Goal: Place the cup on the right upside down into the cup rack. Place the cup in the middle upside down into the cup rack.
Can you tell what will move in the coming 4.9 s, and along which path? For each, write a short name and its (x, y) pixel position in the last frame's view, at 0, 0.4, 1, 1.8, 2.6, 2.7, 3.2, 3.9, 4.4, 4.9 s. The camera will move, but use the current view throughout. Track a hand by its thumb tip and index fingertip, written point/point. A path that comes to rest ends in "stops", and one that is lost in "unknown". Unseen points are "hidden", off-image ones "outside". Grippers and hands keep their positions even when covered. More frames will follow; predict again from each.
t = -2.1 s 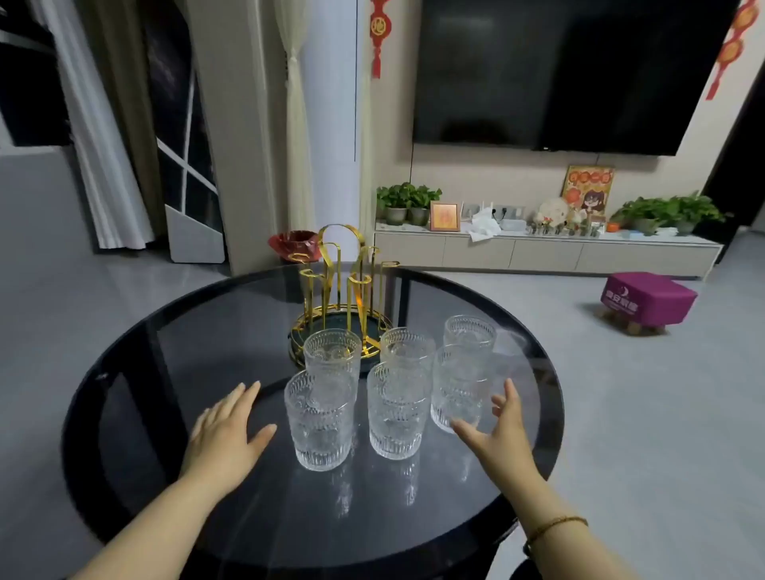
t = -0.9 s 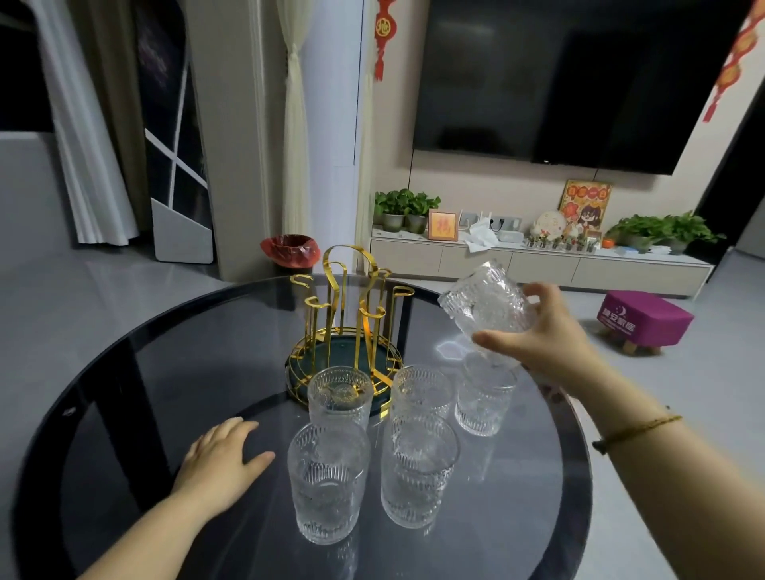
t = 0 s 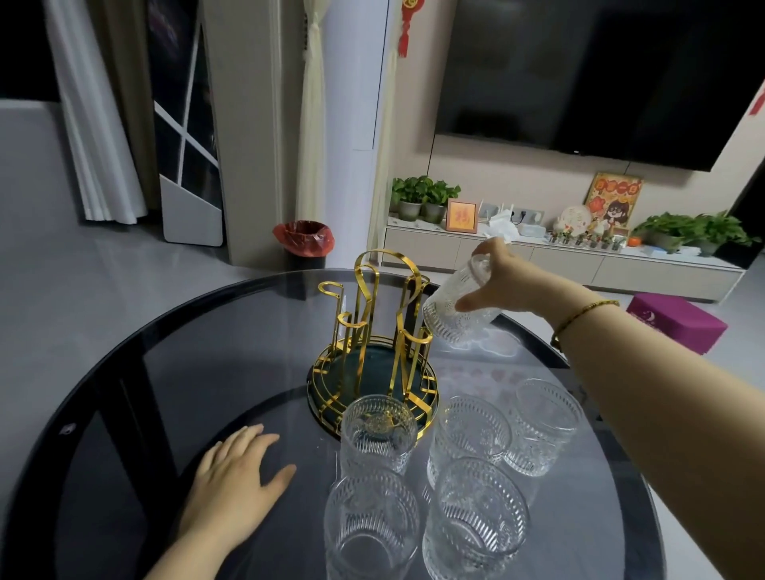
clear ribbed glass cup: (464, 300) (440, 320) (437, 330) stops
clear ribbed glass cup: (473, 524) (473, 524) (473, 524) (473, 524) (473, 524) (473, 524) (468, 522) (545, 513) (532, 321) (458, 229)
left hand: (296, 448)/(279, 414) (296, 448)/(280, 412) (296, 447)/(280, 412) (296, 447)/(280, 412) (298, 482)/(287, 448) (302, 500)/(292, 460) (316, 515)/(304, 472) (312, 440)/(314, 402) (319, 409)/(330, 368) (324, 402)/(325, 363)
right hand: (453, 307)/(466, 253) (423, 326)/(434, 275) (416, 329)/(424, 286) (422, 330)/(435, 285) (511, 395)/(541, 350) (527, 432)/(549, 393) outside/(479, 507) (499, 568)/(550, 510) (534, 337)/(563, 292) (452, 225)/(474, 181)

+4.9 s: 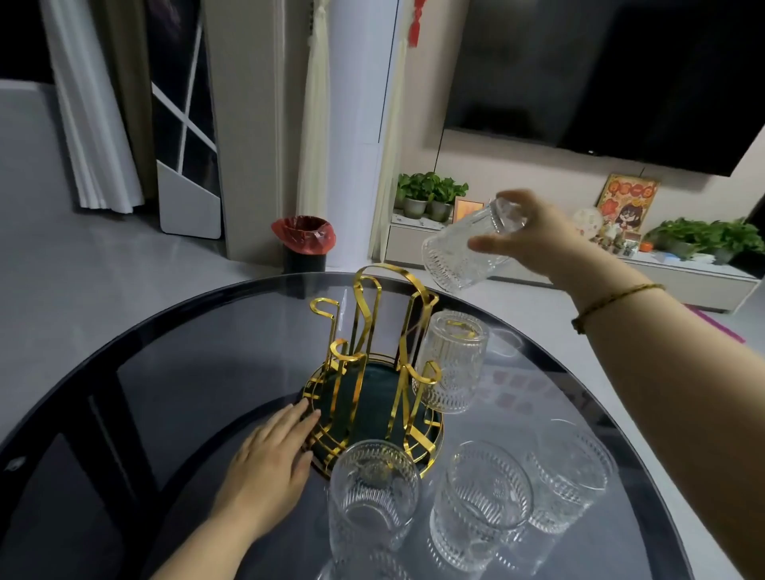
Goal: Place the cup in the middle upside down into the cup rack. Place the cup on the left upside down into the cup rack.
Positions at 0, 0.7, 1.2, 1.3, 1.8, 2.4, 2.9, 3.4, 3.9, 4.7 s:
clear ribbed glass cup: (472, 245) (407, 312) (408, 317) (409, 318) (417, 316) stops
clear ribbed glass cup: (565, 477) (565, 477) (565, 477) (565, 477) (565, 477) (557, 482) (554, 465) (561, 342) (414, 236) (362, 299)
left hand: (311, 439)/(314, 392) (313, 432)/(309, 388) (313, 431)/(310, 389) (313, 429)/(310, 388) (294, 472)/(303, 430) (287, 531)/(295, 476) (292, 517)/(301, 469) (303, 452)/(305, 400) (298, 448)/(281, 398) (291, 455)/(276, 394)
right hand: (466, 242)/(493, 191) (400, 314)/(407, 266) (398, 313)/(406, 270) (404, 303)/(414, 261) (554, 384)/(572, 346) (524, 517)/(598, 482) (514, 490)/(572, 471) (539, 374)/(579, 328) (412, 255)/(440, 196) (358, 289)/(356, 258)

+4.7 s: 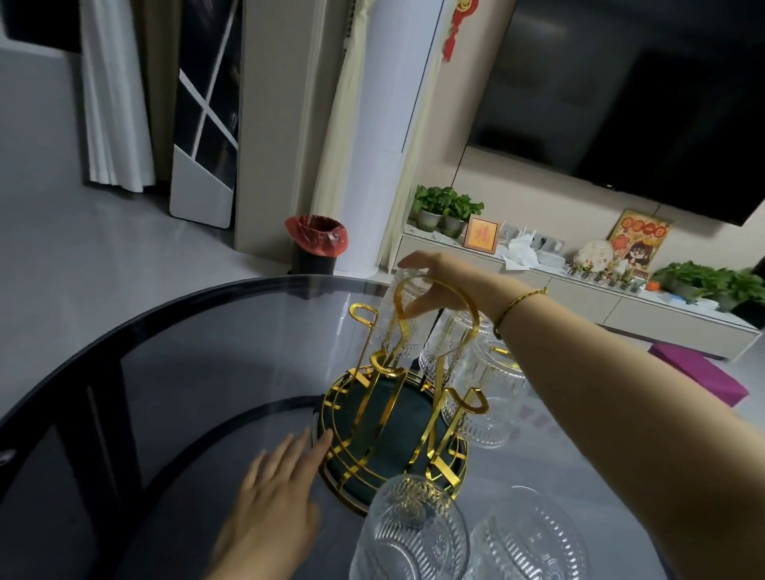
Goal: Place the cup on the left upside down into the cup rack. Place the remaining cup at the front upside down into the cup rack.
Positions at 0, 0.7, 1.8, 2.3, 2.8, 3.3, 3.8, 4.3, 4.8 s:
clear ribbed glass cup: (528, 541) (528, 541) (528, 541) (515, 551) (531, 537) (574, 435) (495, 402) (463, 431) (469, 436)
left hand: (315, 479)/(307, 410) (314, 481)/(306, 413) (340, 491)/(349, 430) (338, 501)/(350, 435) (340, 494)/(355, 434) (331, 497)/(354, 437) (328, 500)/(354, 436) (333, 496)/(353, 434) (333, 493)/(355, 433)
right hand: (404, 304)/(400, 270) (400, 322)/(385, 279) (591, 470)/(604, 419) outside/(526, 526) outside/(553, 530) (597, 474)/(620, 387) (494, 407)/(494, 319) (457, 434)/(453, 350) (470, 427)/(488, 339)

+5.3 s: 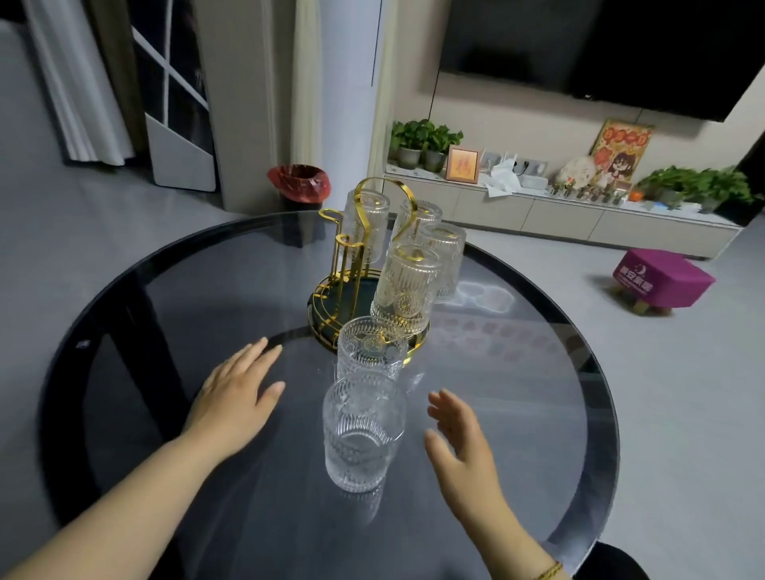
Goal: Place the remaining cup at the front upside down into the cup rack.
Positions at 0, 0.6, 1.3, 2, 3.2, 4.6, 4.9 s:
clear ribbed glass cup: (363, 432) (360, 432) (398, 265) (352, 225) (338, 274) stops
clear ribbed glass cup: (371, 349) (371, 349) (371, 349) (371, 349) (371, 349) (370, 366) (365, 363)
left hand: (281, 374)/(278, 335) (260, 409)/(265, 378) (287, 361)/(289, 325) (311, 351)/(315, 310) (312, 352)/(323, 323) (279, 384)/(283, 359) (278, 385)/(282, 359)
right hand: (419, 434)/(426, 392) (328, 480)/(364, 428) (395, 318)/(423, 237) (346, 228)/(349, 167) (325, 268)/(326, 219) (335, 405)/(391, 358) (335, 393)/(385, 360)

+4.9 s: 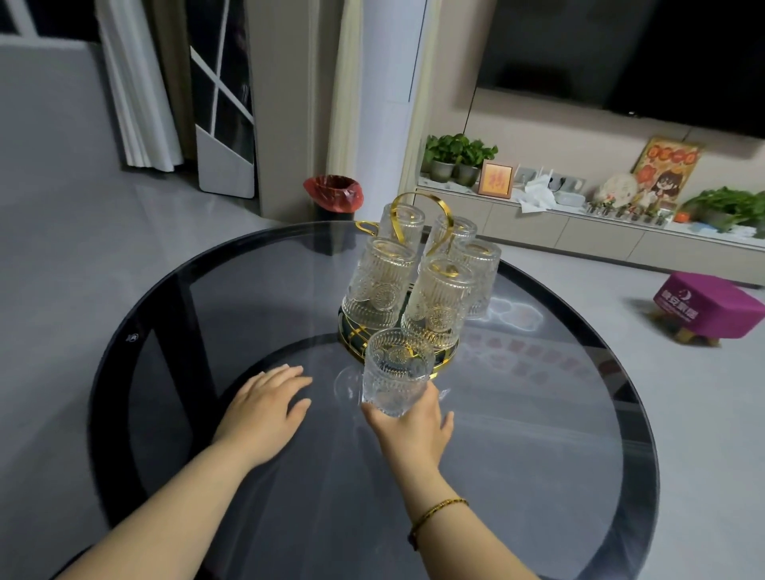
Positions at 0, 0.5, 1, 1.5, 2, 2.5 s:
clear ribbed glass cup: (396, 373) (435, 319) (390, 184) (362, 212) (350, 243) (353, 251)
left hand: (310, 388)/(315, 364) (323, 370)/(326, 340) (338, 359)/(344, 326) stops
right hand: (364, 400)/(415, 371) (413, 367)/(447, 311) (392, 196)/(406, 138) (360, 214)/(363, 164) (351, 249)/(351, 203) (350, 254)/(351, 211)

